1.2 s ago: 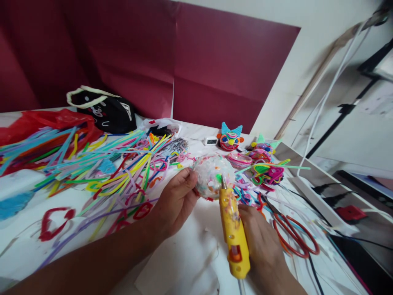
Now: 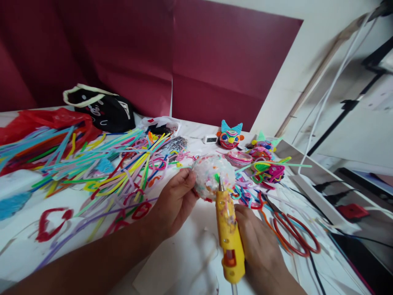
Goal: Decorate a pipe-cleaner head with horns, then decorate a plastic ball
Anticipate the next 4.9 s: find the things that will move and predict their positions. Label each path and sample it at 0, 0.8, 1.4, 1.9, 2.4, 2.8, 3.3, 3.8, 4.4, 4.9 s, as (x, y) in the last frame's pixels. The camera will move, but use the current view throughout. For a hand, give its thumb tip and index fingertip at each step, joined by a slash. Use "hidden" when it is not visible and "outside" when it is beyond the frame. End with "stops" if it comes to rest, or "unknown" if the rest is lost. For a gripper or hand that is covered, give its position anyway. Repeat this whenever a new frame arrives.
right hand: (232, 235)/(227, 214) (230, 235)/(225, 218) (238, 232)/(228, 215) (232, 242)/(226, 217) (234, 234)/(225, 220) (229, 236)/(223, 219) (231, 235)/(224, 222) (232, 235)/(226, 226) (231, 233)/(227, 224) (232, 230)/(225, 216)

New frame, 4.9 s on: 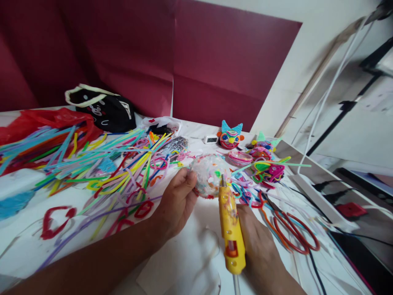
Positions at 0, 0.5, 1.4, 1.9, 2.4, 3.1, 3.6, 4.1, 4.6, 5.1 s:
yellow hot glue gun: (230, 226) (235, 225) (231, 231) (239, 226) (233, 233) (231, 232) (231, 234) (232, 234) (233, 234) (235, 235)
right hand: (233, 227)/(227, 214) (237, 226)/(229, 224) (233, 228)/(226, 222) (233, 231)/(231, 219) (233, 234)/(226, 225) (235, 230)/(226, 223) (233, 233)/(224, 222) (231, 233)/(225, 225) (235, 233)/(229, 232) (230, 239)/(227, 235)

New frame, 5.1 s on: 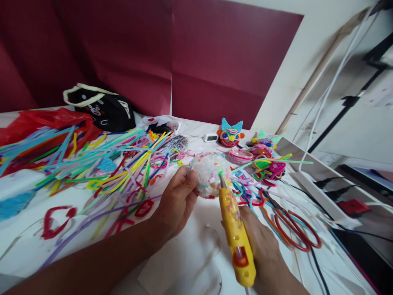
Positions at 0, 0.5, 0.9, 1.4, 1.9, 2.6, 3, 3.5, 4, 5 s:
yellow hot glue gun: (236, 234) (236, 233) (238, 234) (236, 236) (241, 231) (243, 227) (240, 231) stops
right hand: (230, 237)/(228, 234) (228, 233)/(226, 231) (230, 237)/(228, 234) (228, 236)/(226, 235) (230, 225)/(225, 226) (237, 227)/(230, 228) (227, 230)/(225, 232) (226, 232)/(224, 233) (231, 227)/(231, 235) (233, 231)/(231, 236)

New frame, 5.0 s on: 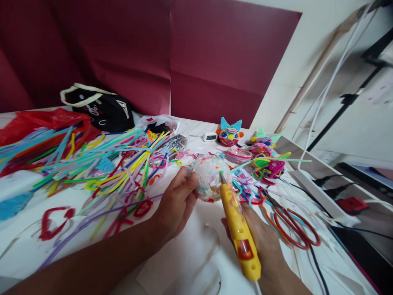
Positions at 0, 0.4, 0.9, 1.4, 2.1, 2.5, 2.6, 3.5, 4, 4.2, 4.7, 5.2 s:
translucent speckled plastic ball: (211, 179) (210, 178) (208, 176) (207, 175) (210, 177) (209, 176) (207, 174) (209, 177) (206, 174) stops
yellow hot glue gun: (239, 229) (242, 224) (240, 233) (234, 236) (237, 229) (237, 228) (236, 231) (234, 231) (235, 231) (234, 229) (231, 230) (228, 228)
left hand: (204, 173)/(203, 174) (205, 172)/(202, 177) (200, 170)/(199, 172) (199, 170)/(198, 173) (203, 172)/(203, 172) (202, 170)/(200, 170) (201, 171)/(200, 168) (202, 171)/(201, 173) (199, 170)/(199, 170) stops
right hand: (232, 230)/(230, 235) (237, 220)/(233, 218) (236, 232)/(228, 230) (225, 228)/(225, 233) (230, 225)/(230, 234) (231, 224)/(230, 233) (229, 226)/(229, 234) (227, 226)/(227, 234) (230, 230)/(226, 234) (229, 226)/(228, 232) (225, 223)/(223, 223) (227, 229)/(222, 229)

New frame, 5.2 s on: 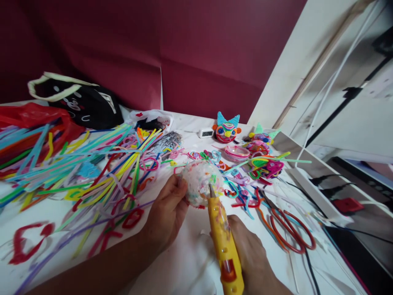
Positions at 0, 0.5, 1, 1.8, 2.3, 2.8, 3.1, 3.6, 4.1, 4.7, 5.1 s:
yellow hot glue gun: (224, 244) (222, 241) (220, 237) (220, 237) (225, 234) (222, 235) (221, 236) (219, 239) (224, 234) (224, 238) (229, 236)
left hand: (192, 180)/(192, 178) (191, 178)/(192, 176) (191, 180)/(191, 182) (192, 179)/(190, 184) (196, 180)/(194, 181) (195, 179)/(195, 178) (197, 181)/(195, 181) (194, 180)/(192, 179) (193, 180)/(192, 182) (191, 178)/(191, 181) (191, 182)/(188, 190)
right hand: (223, 245)/(218, 245) (227, 239)/(218, 243) (226, 241)/(214, 235) (221, 246)/(216, 232) (226, 235)/(222, 238) (225, 234)/(221, 237) (226, 234)/(219, 237) (224, 236)/(219, 241) (226, 236)/(222, 240) (225, 242)/(220, 241) (225, 242)/(218, 236)

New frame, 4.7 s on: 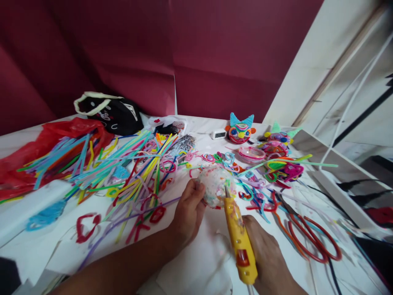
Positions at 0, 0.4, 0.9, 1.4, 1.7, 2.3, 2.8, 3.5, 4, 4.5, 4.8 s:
translucent speckled plastic ball: (217, 186) (218, 189) (218, 189) (212, 200) (206, 204) (208, 200) (211, 206) (212, 217) (209, 214) (205, 209) (205, 209)
yellow hot glue gun: (239, 238) (244, 237) (248, 237) (244, 238) (239, 247) (239, 249) (240, 261) (239, 252) (241, 251) (258, 240) (266, 234)
left hand: (208, 183)/(207, 184) (208, 186)/(205, 192) (206, 187)/(201, 195) (200, 197)/(196, 204) (194, 203)/(191, 210) (197, 200)/(193, 206) (203, 207)/(199, 210) (203, 211)/(199, 214) (201, 205)/(201, 204) (183, 183)/(184, 185) (174, 176)/(174, 176)
right hand: (239, 241)/(235, 241) (240, 242)/(233, 236) (241, 245)/(240, 235) (245, 249)/(239, 242) (239, 260)/(236, 255) (242, 259)/(240, 260) (245, 272)/(241, 272) (245, 273)/(238, 264) (245, 266)/(241, 265) unknown

